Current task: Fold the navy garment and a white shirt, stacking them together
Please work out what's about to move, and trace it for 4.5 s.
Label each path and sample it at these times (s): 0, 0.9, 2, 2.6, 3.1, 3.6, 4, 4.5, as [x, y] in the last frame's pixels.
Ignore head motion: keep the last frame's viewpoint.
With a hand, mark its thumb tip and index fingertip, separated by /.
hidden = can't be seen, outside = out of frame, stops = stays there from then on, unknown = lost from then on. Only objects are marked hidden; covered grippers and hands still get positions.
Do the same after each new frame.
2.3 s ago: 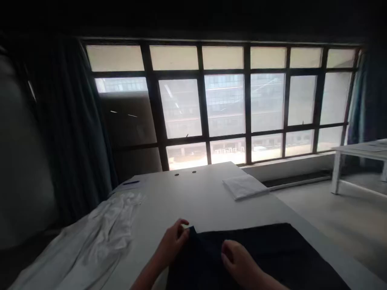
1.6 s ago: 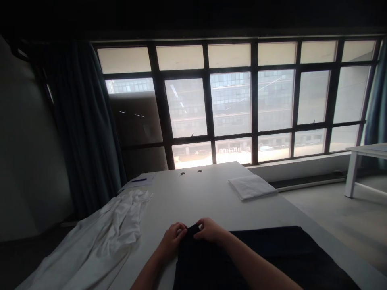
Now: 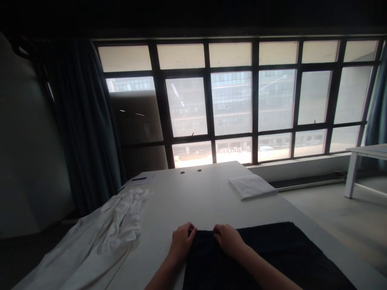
navy garment: [260, 255] [262, 256] [263, 255] [263, 256] [265, 254] [264, 255] [224, 254] [215, 250]
left hand: [195, 227]/[195, 231] outside unknown
right hand: [216, 234]/[214, 233] outside outside outside [214, 261]/[213, 234] [212, 253]/[212, 231] [231, 236]/[231, 217] [254, 226]/[252, 219]

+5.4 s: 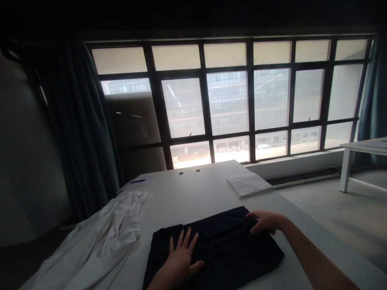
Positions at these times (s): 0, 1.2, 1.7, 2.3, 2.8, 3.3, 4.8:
navy garment: [215, 248] [215, 248] [217, 245] [224, 240] [235, 244] [215, 243] [212, 256]
left hand: [202, 264]/[197, 234] [201, 267]/[197, 234] [202, 282]/[200, 240] outside/[219, 228] [228, 239]/[224, 216] [188, 229]/[189, 229] [184, 228]/[184, 234]
right hand: [255, 232]/[246, 216] [253, 231]/[239, 204] [242, 213]/[231, 189] [238, 213]/[229, 189] [238, 215]/[229, 189] [206, 275]/[195, 231] [225, 220]/[226, 223]

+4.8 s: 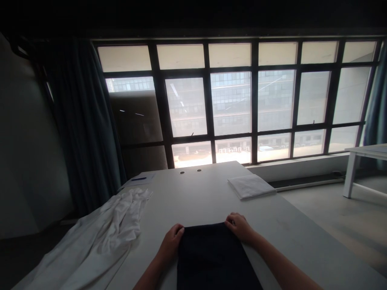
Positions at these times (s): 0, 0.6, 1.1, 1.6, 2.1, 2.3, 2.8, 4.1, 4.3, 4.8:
navy garment: [213, 258] [214, 259] [220, 258] [203, 240] [201, 238] [201, 238] [201, 240] [211, 235] [212, 230] [212, 229]
left hand: [185, 228]/[185, 234] [187, 227]/[187, 235] [209, 275]/[213, 243] [202, 242]/[195, 224] [209, 283]/[211, 236] [210, 287]/[210, 236] outside/[214, 242] [214, 287]/[213, 263] [208, 272]/[209, 255] [198, 264]/[207, 253]
right hand: [226, 222]/[227, 225] [227, 219]/[229, 223] [230, 219]/[229, 213] [229, 218]/[227, 214] [228, 219]/[228, 220] [225, 228]/[225, 224] [226, 226]/[216, 222] [217, 236]/[223, 241] [210, 257]/[217, 254] [215, 270]/[213, 251]

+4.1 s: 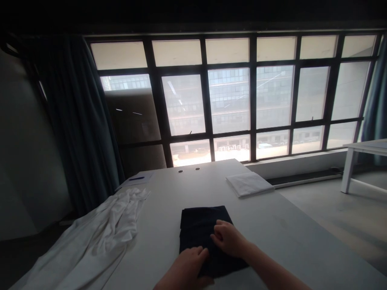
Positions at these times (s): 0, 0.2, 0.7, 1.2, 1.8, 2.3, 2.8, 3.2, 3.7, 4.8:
navy garment: [207, 235] [208, 229] [209, 228] [207, 224] [206, 221] [204, 230] [215, 259] [218, 257] [195, 237] [194, 231]
left hand: [209, 287]/[209, 263] [203, 272]/[205, 255] [194, 265]/[203, 252] [181, 248]/[193, 246] [181, 233]/[187, 230] [171, 214]/[172, 215] [185, 232]/[187, 226] outside/[230, 268] [200, 246]/[198, 246] [208, 263]/[214, 249]
right hand: [214, 235]/[219, 240] [205, 258]/[213, 254] [211, 270]/[209, 251] [230, 250]/[223, 241] [231, 248]/[226, 241] [229, 209]/[231, 210] [226, 219]/[226, 212] [221, 237]/[218, 226] [216, 235]/[218, 238] [213, 251]/[203, 238]

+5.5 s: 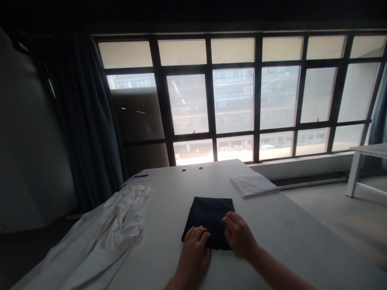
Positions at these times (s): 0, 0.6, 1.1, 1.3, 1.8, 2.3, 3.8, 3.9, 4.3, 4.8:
navy garment: [210, 219] [213, 218] [212, 218] [213, 218] [213, 218] [258, 220] [255, 183] stops
left hand: [208, 250]/[213, 239] [204, 244]/[211, 240] [210, 242]/[213, 235] [207, 241]/[213, 231] [210, 248]/[213, 239] [206, 240]/[207, 238] [210, 248]/[216, 242] [210, 249]/[216, 243] [194, 222]/[195, 222] [144, 229]/[136, 231]
right hand: [229, 228]/[223, 225] [220, 240]/[218, 240] [223, 234]/[215, 229] [223, 231]/[215, 225] [228, 228]/[218, 224] [263, 199]/[258, 201] [239, 215]/[243, 206] [228, 223]/[233, 212] [222, 229]/[224, 217] [222, 229]/[224, 217]

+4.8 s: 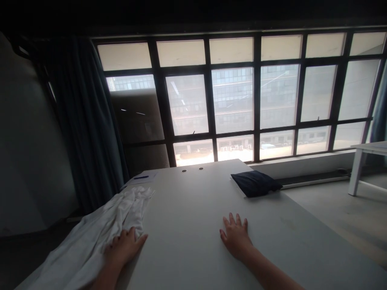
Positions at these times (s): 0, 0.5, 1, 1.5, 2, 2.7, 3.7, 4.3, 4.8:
white shirt: [115, 235] [124, 237] [184, 247] [199, 247] [205, 252] [205, 256] [206, 255] [207, 246] [204, 254]
left hand: [144, 231]/[136, 234] [156, 204]/[154, 208] outside/[247, 289] [187, 263]/[192, 237] [185, 245]/[193, 241] [180, 231]/[182, 234] [181, 229]/[177, 229] [164, 205]/[169, 204] [177, 216]/[183, 201]
right hand: [222, 230]/[224, 218] [222, 231]/[224, 219] [217, 235]/[211, 225] [228, 232]/[233, 235] outside/[213, 257] [227, 283]/[222, 280] [220, 211]/[217, 213] [231, 203]/[229, 196] [213, 251]/[208, 212]

